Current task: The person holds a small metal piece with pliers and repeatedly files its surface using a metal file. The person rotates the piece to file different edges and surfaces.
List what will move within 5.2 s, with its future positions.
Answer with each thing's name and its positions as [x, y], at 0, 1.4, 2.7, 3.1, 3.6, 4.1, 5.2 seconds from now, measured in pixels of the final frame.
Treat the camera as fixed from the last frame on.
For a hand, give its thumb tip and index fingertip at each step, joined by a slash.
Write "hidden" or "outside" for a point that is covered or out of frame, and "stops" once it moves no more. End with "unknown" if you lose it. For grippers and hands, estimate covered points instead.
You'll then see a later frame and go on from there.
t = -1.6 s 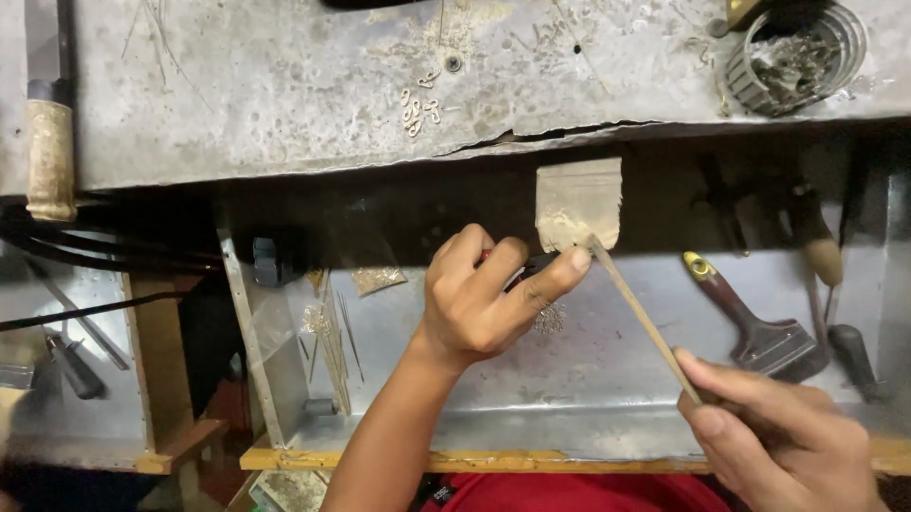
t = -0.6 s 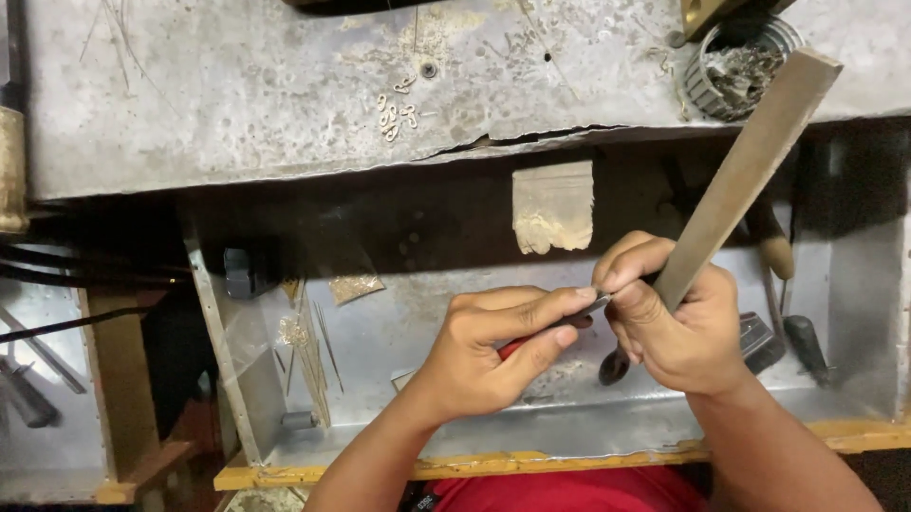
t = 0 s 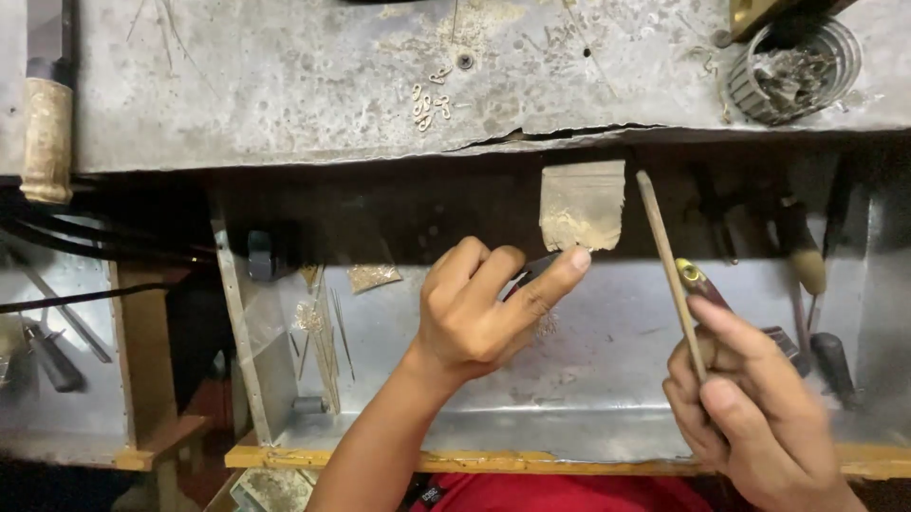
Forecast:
flat metal file with dark handle: [688, 330] [699, 357] [752, 251] [742, 247] [692, 279] [681, 369] [682, 315]
red-handled pliers: [515, 279] [514, 264] [538, 301] [556, 329] [535, 292] [519, 259] [519, 263]
tiny metal hook piece: [585, 252] [590, 251] [617, 283] [632, 297] [609, 269] [598, 245] [594, 248]
left hand: [557, 263]/[582, 259] [551, 249]/[591, 252] [555, 298]/[596, 287] [591, 330]/[613, 298] [555, 288]/[589, 276] [565, 251]/[592, 256] [569, 251]/[587, 248]
right hand: [712, 387]/[695, 299] [725, 398]/[699, 327] [652, 288]/[650, 268] [645, 297]/[647, 289] [698, 329]/[675, 241] [709, 413]/[681, 346] [700, 353]/[685, 293]

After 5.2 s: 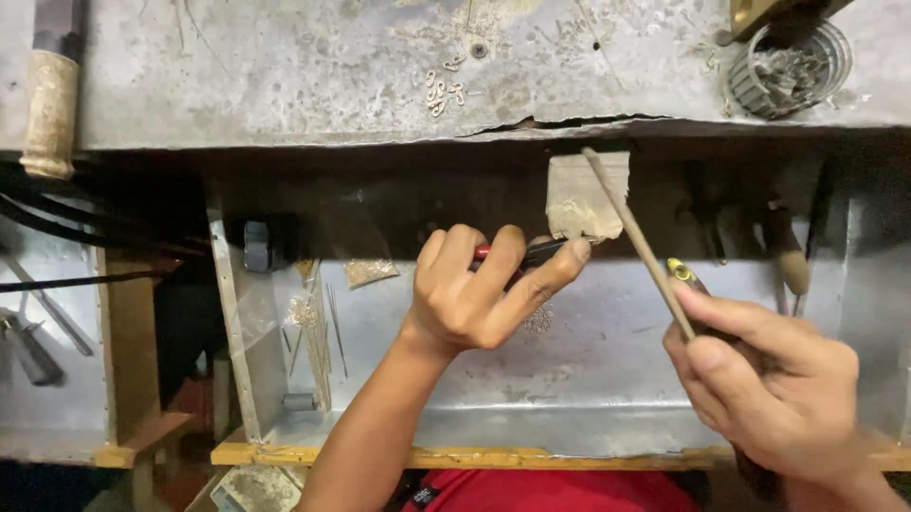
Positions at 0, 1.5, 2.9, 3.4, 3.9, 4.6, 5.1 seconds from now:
flat metal file with dark handle: [675, 310] [691, 363] [660, 315] [728, 319] [744, 306] [718, 305] [719, 260]
red-handled pliers: [521, 255] [518, 259] [511, 267] [489, 339] [438, 398] [382, 225] [419, 339]
tiny metal hook piece: [594, 240] [595, 240] [580, 245] [554, 279] [492, 331] [413, 128] hidden
left hand: [569, 244]/[588, 239] [544, 245]/[584, 241] [549, 246]/[570, 246] [515, 320]/[524, 298] [470, 398]/[474, 358] [399, 219]/[405, 146] [458, 346]/[450, 334]
right hand: [692, 347]/[677, 289] [715, 401]/[702, 336] [670, 358]/[666, 320] [733, 369]/[750, 322] [781, 342]/[764, 290] [730, 343]/[732, 301] [727, 288]/[741, 256]

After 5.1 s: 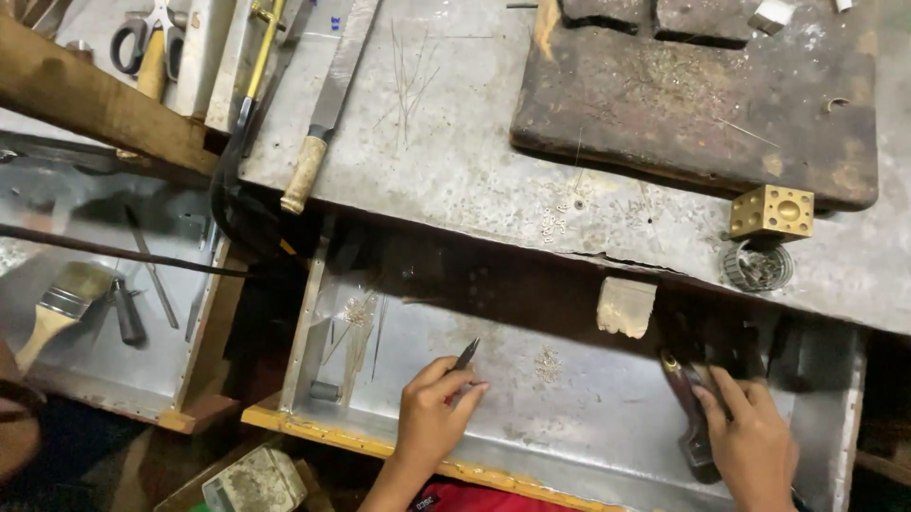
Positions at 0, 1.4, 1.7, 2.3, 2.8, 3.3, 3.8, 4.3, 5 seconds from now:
flat metal file with dark handle: [697, 370] [715, 397] [715, 397] [715, 397] [715, 397] [715, 397] [715, 397] [719, 389] [740, 415]
red-handled pliers: [455, 377] [488, 391] [514, 406] [569, 415] [576, 435] [568, 438] [566, 425] [556, 426] [584, 447]
tiny metal hook piece: hidden hidden [572, 386] [612, 394] [618, 404] [616, 402] [613, 390] [604, 387] [629, 405]
left hand: [486, 390]/[481, 379] [496, 404]/[503, 365] [518, 411]/[539, 367] [558, 410]/[595, 382] [563, 439]/[605, 397] [575, 445]/[602, 398] [569, 422]/[592, 389] [573, 428]/[585, 381] [604, 450]/[622, 401]
right hand: [701, 395]/[715, 370] [562, 364]/[567, 369] [576, 388]/[578, 387] [614, 404]/[633, 388] [622, 407]/[618, 402] [616, 408]/[616, 393] [649, 378]/[650, 368] [723, 407]/[728, 392] [630, 418]/[638, 407]

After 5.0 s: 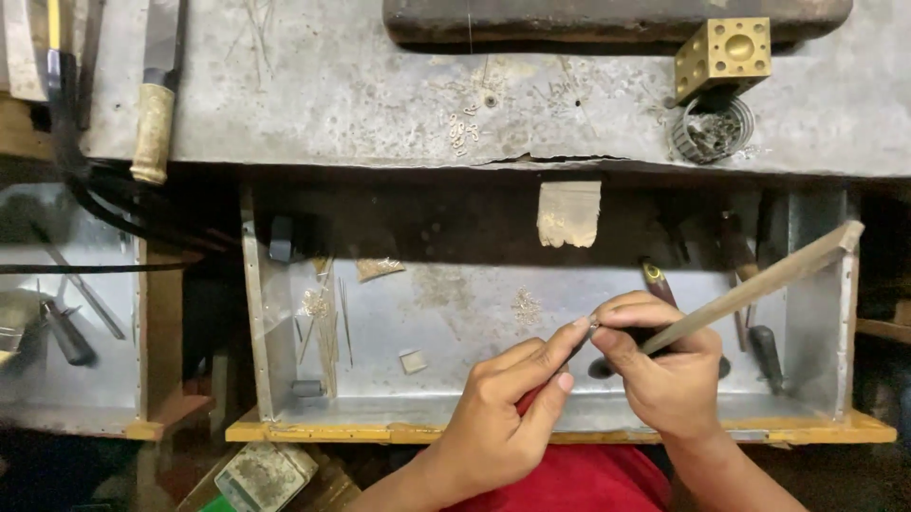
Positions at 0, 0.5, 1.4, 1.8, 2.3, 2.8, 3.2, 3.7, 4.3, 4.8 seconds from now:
flat metal file with dark handle: [715, 309] [698, 291] [638, 341] [640, 350] [648, 297] [626, 312] [654, 340] [598, 266] [601, 272] [643, 326]
red-handled pliers: [547, 378] [540, 376] [512, 266] [512, 267] [513, 265] [513, 266] [518, 264] [516, 254] stops
tiny metal hook piece: [594, 323] [593, 334] [567, 245] [567, 246] [569, 246] [569, 247] [575, 244] hidden hidden [573, 247]
left hand: [569, 377]/[583, 320] [563, 373]/[583, 329] [514, 262]/[561, 250] [508, 256]/[563, 252] [503, 252]/[566, 253] [528, 259]/[567, 252] [522, 259]/[573, 245] [526, 249]/[570, 245] [535, 245]/[567, 248] [542, 250]/[575, 249]
right hand: [599, 336]/[606, 323] [597, 338]/[591, 328] [635, 373]/[652, 330] [639, 374]/[649, 341] [644, 323]/[660, 292] [627, 334]/[631, 299] [670, 371]/[650, 313] [610, 309]/[599, 254] [613, 315]/[606, 269] [656, 361]/[651, 314]

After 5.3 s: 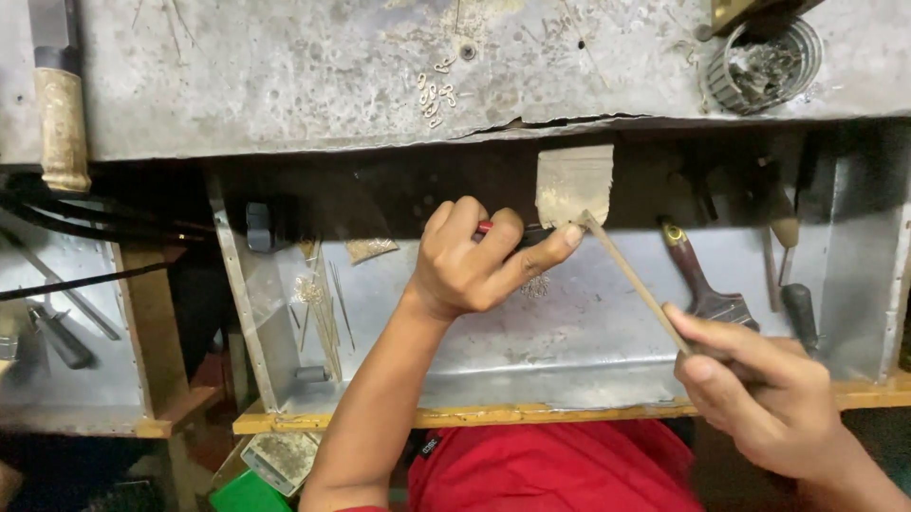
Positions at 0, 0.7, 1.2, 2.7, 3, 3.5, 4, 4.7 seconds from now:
flat metal file with dark handle: [673, 336] [675, 339] [714, 243] [642, 297] [647, 265] [602, 250] [645, 300] [616, 272]
red-handled pliers: [512, 232] [513, 231] [518, 264] [513, 245] [515, 237] [516, 233] stops
left hand: [554, 230]/[580, 232] [546, 224]/[581, 233] [538, 256]/[573, 237] [538, 239]/[578, 229] [534, 229]/[579, 227] [543, 230]/[569, 237] [546, 228]/[574, 237] [550, 238]/[571, 236]
right hand: [694, 371]/[678, 310] [693, 373]/[682, 313] [644, 277]/[642, 257] [652, 324]/[643, 275] [662, 297]/[653, 248] [621, 293]/[611, 247] [655, 335]/[649, 297] [624, 305]/[623, 270]

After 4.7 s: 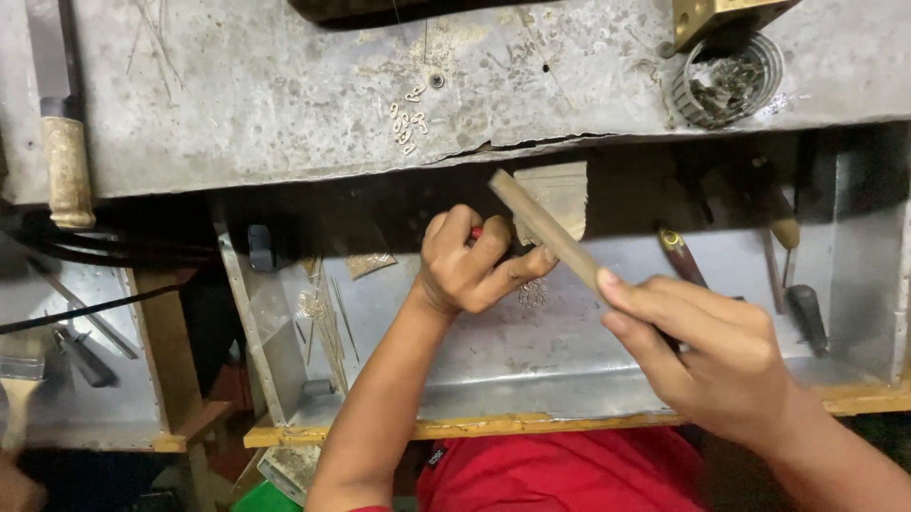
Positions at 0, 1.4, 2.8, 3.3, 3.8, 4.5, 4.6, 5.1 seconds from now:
flat metal file with dark handle: [601, 282] [689, 268] [653, 345] [679, 254] [672, 269] [649, 341] [639, 314] [663, 344]
red-handled pliers: [501, 239] [540, 354] [498, 258] [501, 294] [525, 357] [500, 261] stops
tiny metal hook piece: hidden [606, 308] [568, 233] [572, 259] [594, 315] [571, 237] stops
left hand: [536, 249]/[554, 247] [570, 355]/[592, 304] [526, 244]/[563, 232] [507, 289]/[556, 268] [556, 355]/[574, 317] [511, 251]/[567, 240] [526, 247]/[566, 241] [521, 246]/[566, 238]
right hand: [610, 314]/[607, 279] [616, 314]/[623, 299] [675, 380]/[655, 317] [617, 279]/[623, 250] [609, 311]/[609, 302] [669, 369]/[648, 317] [649, 344]/[641, 291] [683, 371]/[666, 319]

